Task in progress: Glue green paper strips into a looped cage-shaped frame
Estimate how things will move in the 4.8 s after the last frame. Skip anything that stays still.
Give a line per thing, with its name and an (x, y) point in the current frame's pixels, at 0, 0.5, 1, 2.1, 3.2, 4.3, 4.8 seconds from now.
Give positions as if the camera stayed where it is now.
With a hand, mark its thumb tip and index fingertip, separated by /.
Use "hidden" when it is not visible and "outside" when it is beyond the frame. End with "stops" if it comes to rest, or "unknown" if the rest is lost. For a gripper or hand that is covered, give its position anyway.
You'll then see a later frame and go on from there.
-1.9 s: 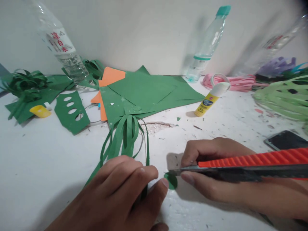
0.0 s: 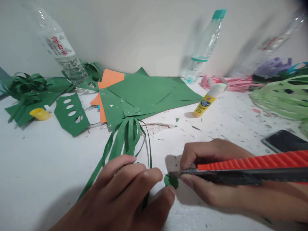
orange utility knife: (245, 169) (246, 169) (248, 169) (242, 169) (244, 168) (283, 118) (190, 137)
small green paper circle: (171, 181) (171, 181) (172, 182) (174, 182) (175, 183) (175, 187) (175, 187)
left hand: (152, 193)/(166, 191) (167, 217)/(164, 182) (152, 194)/(167, 186) (140, 192)/(166, 182) (142, 189)/(166, 184) (160, 220)/(160, 203) (166, 186)/(180, 196)
right hand: (185, 177)/(192, 184) (187, 175)/(192, 183) (185, 178)/(193, 185) (189, 177)/(197, 183) (191, 180)/(200, 184) (199, 161)/(217, 170) (194, 156)/(231, 173)

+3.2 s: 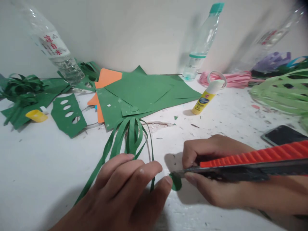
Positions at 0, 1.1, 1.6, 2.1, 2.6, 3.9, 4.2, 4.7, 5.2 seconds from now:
orange utility knife: (245, 164) (286, 110) (189, 134) (182, 138) hidden hidden hidden (168, 141) (172, 132)
small green paper circle: (175, 182) (175, 185) (175, 185) (183, 189) (204, 198) hidden hidden (184, 220) (182, 208)
left hand: (141, 189)/(165, 183) (159, 220)/(159, 203) (166, 185)/(180, 195) (172, 201)/(188, 215) unknown
right hand: (191, 178)/(200, 182) (199, 159)/(218, 167) (194, 153)/(232, 169) (201, 137)/(217, 148) unknown

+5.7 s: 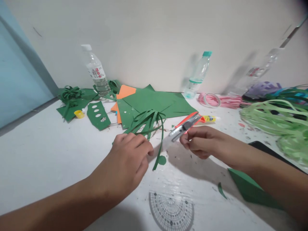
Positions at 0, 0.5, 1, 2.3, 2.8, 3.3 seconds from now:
orange utility knife: (182, 128) (162, 142) (162, 146) (181, 138) (184, 140) (179, 148)
small green paper circle: (162, 160) (162, 160) (162, 160) (158, 160) (154, 169) (144, 176)
left hand: (142, 155)/(150, 161) (139, 145)/(142, 153) (138, 132)/(135, 142) (151, 176)/(161, 169) (147, 171)/(154, 173) (137, 165)/(134, 176)
right hand: (186, 148)/(190, 149) (179, 142)/(172, 141) (171, 143)/(159, 148) (185, 139)/(184, 149) (176, 140)/(181, 147) (166, 155)/(179, 156)

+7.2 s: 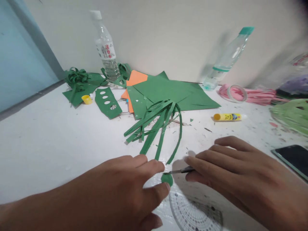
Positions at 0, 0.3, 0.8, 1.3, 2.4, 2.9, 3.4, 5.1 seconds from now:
orange utility knife: (187, 170) (203, 154) (196, 156) (202, 154) (200, 140) (195, 144) (196, 144) (183, 167)
small green paper circle: (167, 180) (167, 180) (166, 180) (167, 180) (170, 182) hidden hidden (163, 168)
left hand: (164, 211)/(164, 196) (168, 211)/(165, 198) (161, 214)/(162, 197) (161, 214)/(161, 198) (165, 214)/(160, 202) unknown
right hand: (197, 180)/(183, 170) (201, 162)/(186, 179) (197, 160)/(181, 174) (199, 167)/(180, 174) (213, 144)/(193, 140) (207, 152)/(195, 150) (208, 152)/(194, 148) (206, 175)/(176, 166)

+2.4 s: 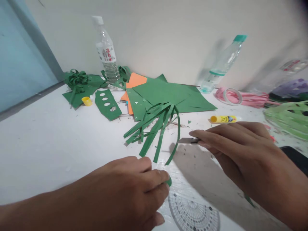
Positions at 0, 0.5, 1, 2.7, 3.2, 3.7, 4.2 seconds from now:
orange utility knife: (197, 141) (192, 145) (194, 145) (181, 167) (183, 158) (185, 150) (184, 150)
small green paper circle: (168, 182) hidden hidden (161, 168) (162, 168) (164, 169) (171, 169)
right hand: (209, 145)/(191, 141) (203, 152)/(193, 150) (204, 152)/(192, 149) (203, 175)/(174, 166) unknown

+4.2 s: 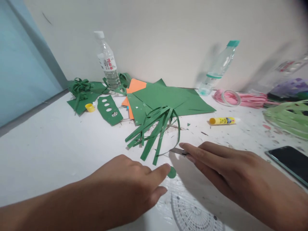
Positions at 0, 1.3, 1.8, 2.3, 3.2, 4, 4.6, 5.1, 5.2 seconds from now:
orange utility knife: (184, 153) hidden hidden hidden (191, 172) (188, 167) (187, 166) (186, 174) (186, 174)
small green paper circle: (171, 172) (171, 174) (171, 174) (171, 174) (171, 174) (177, 182) (173, 176) stops
left hand: (157, 188)/(164, 170) (156, 208)/(163, 183) (158, 209)/(163, 182) (156, 208)/(163, 184) (156, 206)/(163, 183) (156, 208)/(162, 199) (162, 205)/(171, 184) (160, 217)/(168, 187) (161, 216)/(169, 188)

